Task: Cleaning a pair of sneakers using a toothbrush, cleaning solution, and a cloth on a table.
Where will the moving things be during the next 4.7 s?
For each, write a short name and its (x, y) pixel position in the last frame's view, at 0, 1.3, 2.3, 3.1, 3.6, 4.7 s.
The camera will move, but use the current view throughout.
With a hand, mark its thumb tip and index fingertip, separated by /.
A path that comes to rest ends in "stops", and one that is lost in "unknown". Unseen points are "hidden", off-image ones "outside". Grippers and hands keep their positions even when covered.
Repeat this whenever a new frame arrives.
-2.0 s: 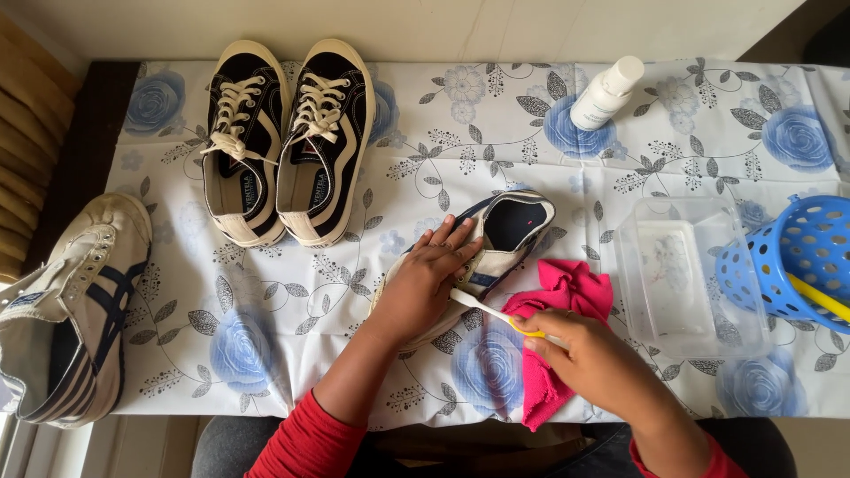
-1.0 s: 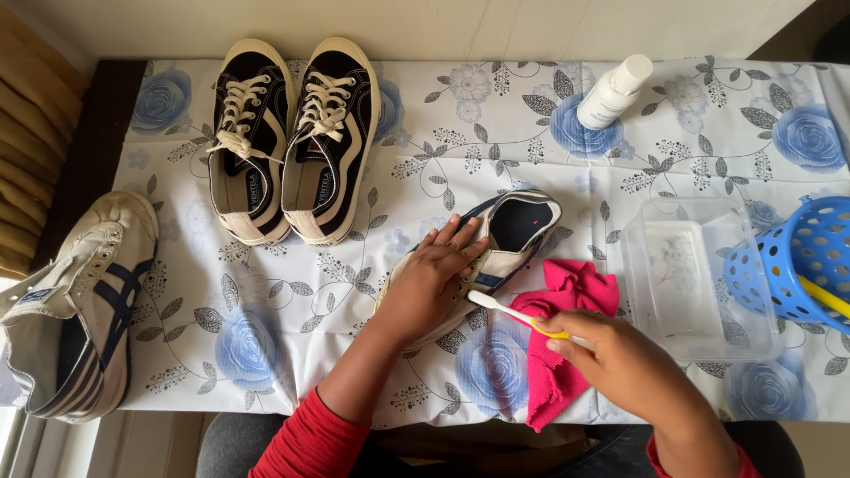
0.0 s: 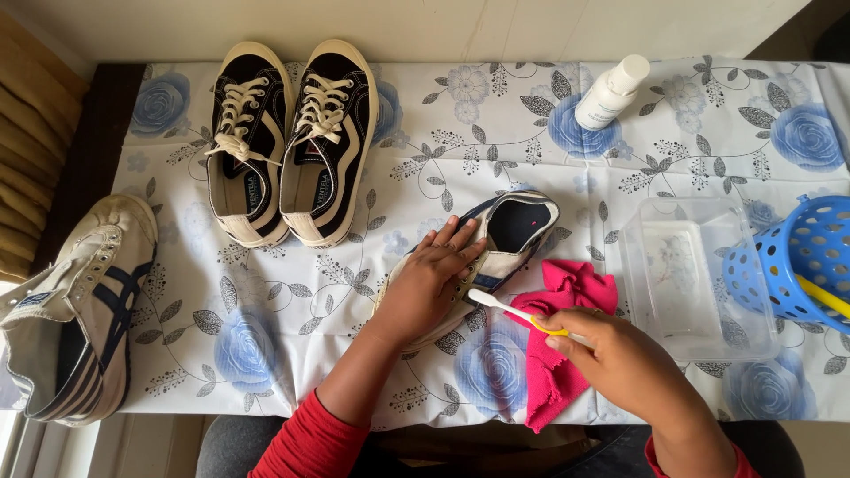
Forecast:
white and yellow toothbrush: (551, 329) (536, 332) (594, 304) (551, 331) (551, 329) (552, 323)
left hand: (451, 269)/(486, 243) (449, 270)/(488, 243) (484, 296)/(481, 238) (478, 284)/(481, 237) (471, 277)/(480, 232) (469, 272)/(477, 229)
right hand: (557, 344)/(549, 338) (539, 344)/(539, 348) (597, 323)/(586, 304) (550, 339)/(548, 330) (553, 336)/(559, 340) (547, 334)/(546, 329)

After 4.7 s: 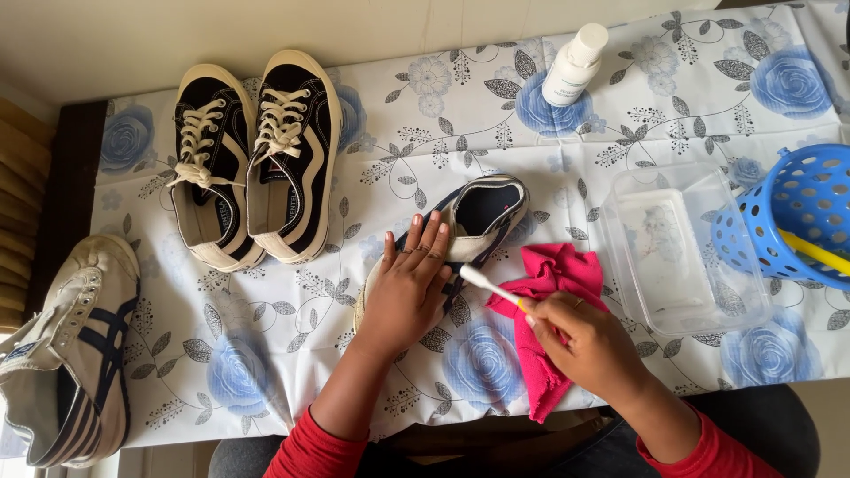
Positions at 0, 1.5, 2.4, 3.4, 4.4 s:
white and yellow toothbrush: (534, 312) (548, 297) (542, 302) (522, 325) (526, 327)
right hand: (529, 324)/(528, 319) (551, 312)/(544, 301) (550, 325)/(540, 290) (532, 344)/(519, 323) (535, 341)/(528, 334)

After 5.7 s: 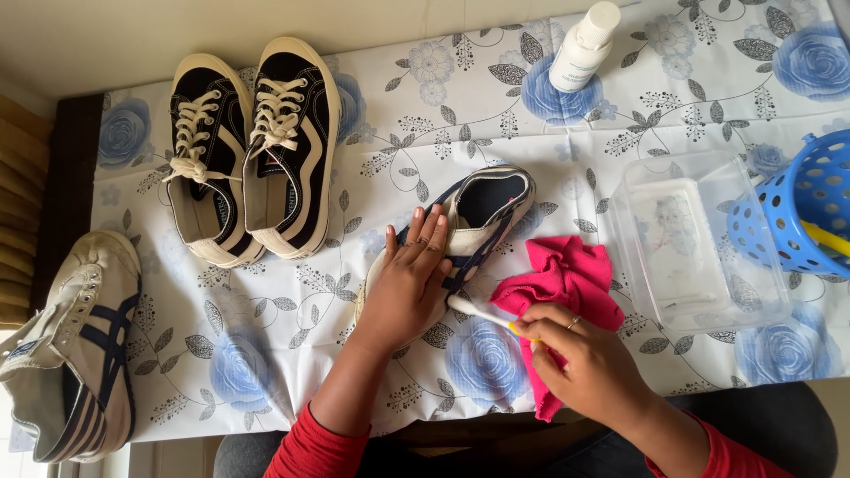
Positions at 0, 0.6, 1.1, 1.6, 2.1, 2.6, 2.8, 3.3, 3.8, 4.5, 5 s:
white and yellow toothbrush: (530, 335) (532, 316) (531, 327) (544, 302) (538, 312) (534, 328) (539, 321) (543, 315) (544, 304) (549, 297) (550, 299)
right hand: (534, 342)/(522, 334) (541, 331)/(535, 324) (538, 337)/(527, 328) (552, 319)/(541, 300) (544, 328)/(535, 311) (541, 339)/(532, 330) (549, 332)/(535, 320) (554, 328)/(541, 316) (552, 321)/(543, 307) (555, 316)/(548, 299) (558, 321)/(545, 294)

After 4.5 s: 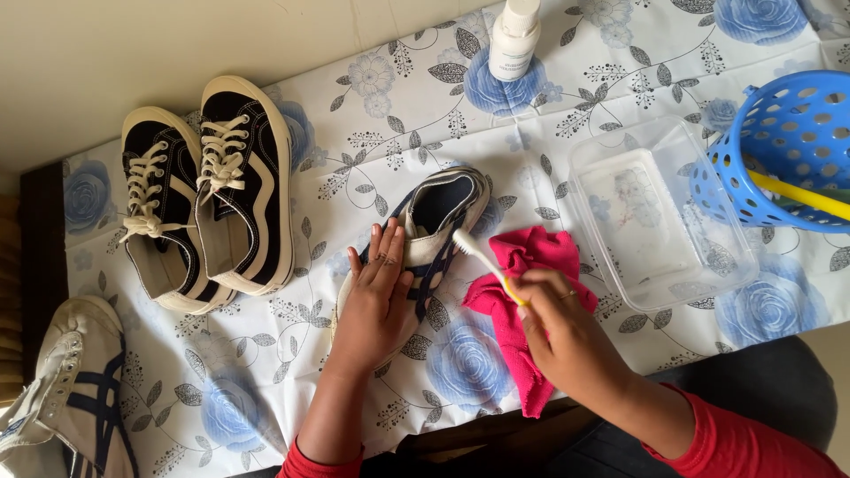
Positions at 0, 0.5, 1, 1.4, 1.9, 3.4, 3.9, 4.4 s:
white and yellow toothbrush: (515, 293) (516, 296) (511, 317) (512, 307) (513, 305) (492, 312) (481, 329) (503, 298)
left hand: (405, 276)/(400, 228) (406, 277)/(402, 230) (406, 277)/(404, 230) (411, 280)/(407, 231) (428, 311)/(404, 236) (408, 327)/(389, 249) stops
right hand: (525, 312)/(515, 296) (528, 317)/(510, 292) (524, 336)/(506, 317) (526, 327)/(508, 308) (524, 324)/(507, 303) (505, 326)/(497, 317) (490, 341)/(477, 327) (512, 321)/(501, 300)

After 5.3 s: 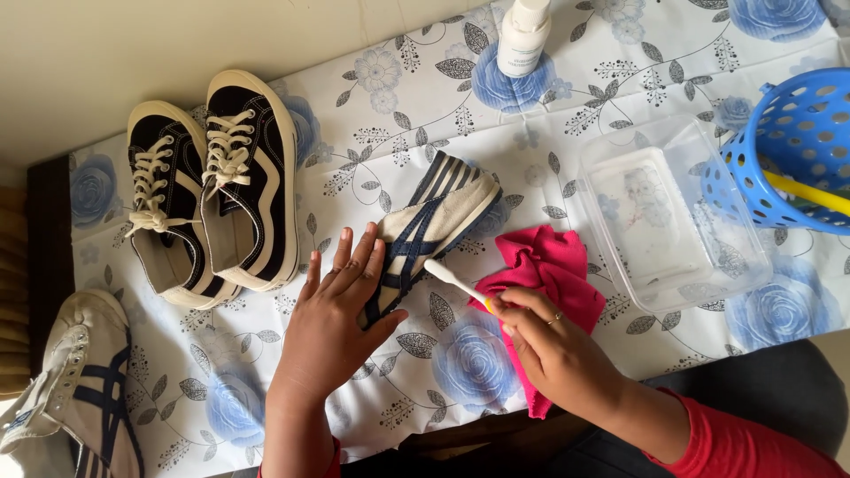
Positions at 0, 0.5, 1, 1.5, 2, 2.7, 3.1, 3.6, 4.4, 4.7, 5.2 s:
white sneaker with navy stripes: (409, 251) (408, 252) (415, 259) (429, 255) (434, 254) (430, 256) (433, 259) (429, 259) (425, 250) stops
white and yellow toothbrush: (498, 311) (507, 299) (514, 278) (553, 271) (686, 242) (680, 246) (688, 231) stops
pink cloth: (535, 301) (535, 301) (535, 301) (535, 301) (535, 301) (535, 301) (535, 301) (530, 306) (518, 301) stops
left hand: (403, 314)/(383, 242) (405, 315)/(384, 243) (422, 322)/(408, 253) (459, 307)/(458, 253) (452, 300)/(457, 258) (415, 287)/(411, 238) (415, 286)/(417, 243) (404, 271)/(417, 241) (415, 276)/(423, 245) (415, 275)/(425, 243) (429, 285)/(428, 242)
right hand: (514, 329)/(493, 306) (518, 322)/(506, 300) (530, 303)/(514, 278) (567, 307)/(552, 258) (706, 287)/(687, 231) (722, 280)/(681, 244) (650, 291)/(615, 256) (506, 310)/(518, 311) (454, 314)/(428, 281) (460, 323)/(426, 299) (481, 324)/(445, 296)

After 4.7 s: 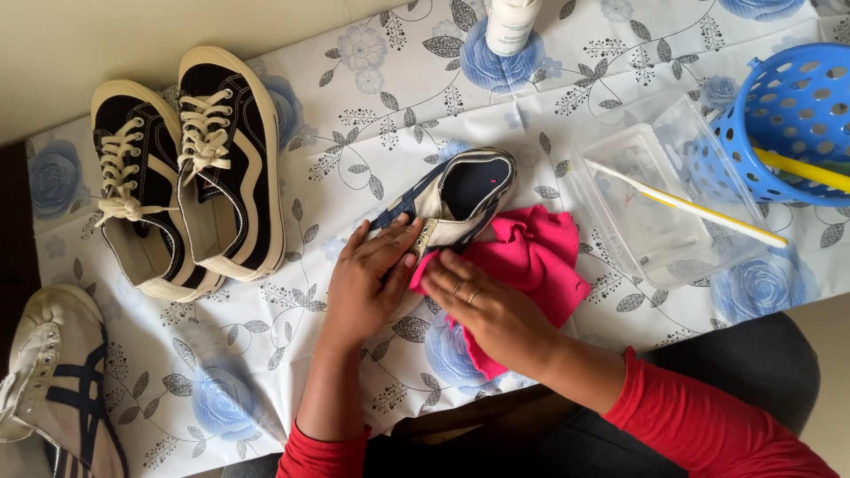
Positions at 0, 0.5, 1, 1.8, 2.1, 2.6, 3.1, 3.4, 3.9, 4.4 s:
white sneaker with navy stripes: (421, 230) (421, 232) (419, 230) (422, 234) (422, 233) (423, 234) (429, 232) (428, 244) (428, 266) (432, 256)
left hand: (413, 256)/(423, 224) (427, 266)/(425, 223) (430, 274)/(421, 220) (422, 261)/(426, 222) (414, 258)/(427, 225) (418, 256)/(426, 222) (430, 258)/(403, 200) (433, 266)/(400, 211) (441, 272)/(385, 231) (428, 270)/(377, 229)
right hand: (458, 305)/(423, 281) (478, 306)/(442, 278) (507, 281)/(482, 247) (486, 286)/(448, 256) (463, 308)/(428, 285) (477, 323)/(446, 297) (459, 308)/(465, 249) (461, 309)/(465, 234) (449, 315)/(460, 232) (449, 297)/(450, 216)

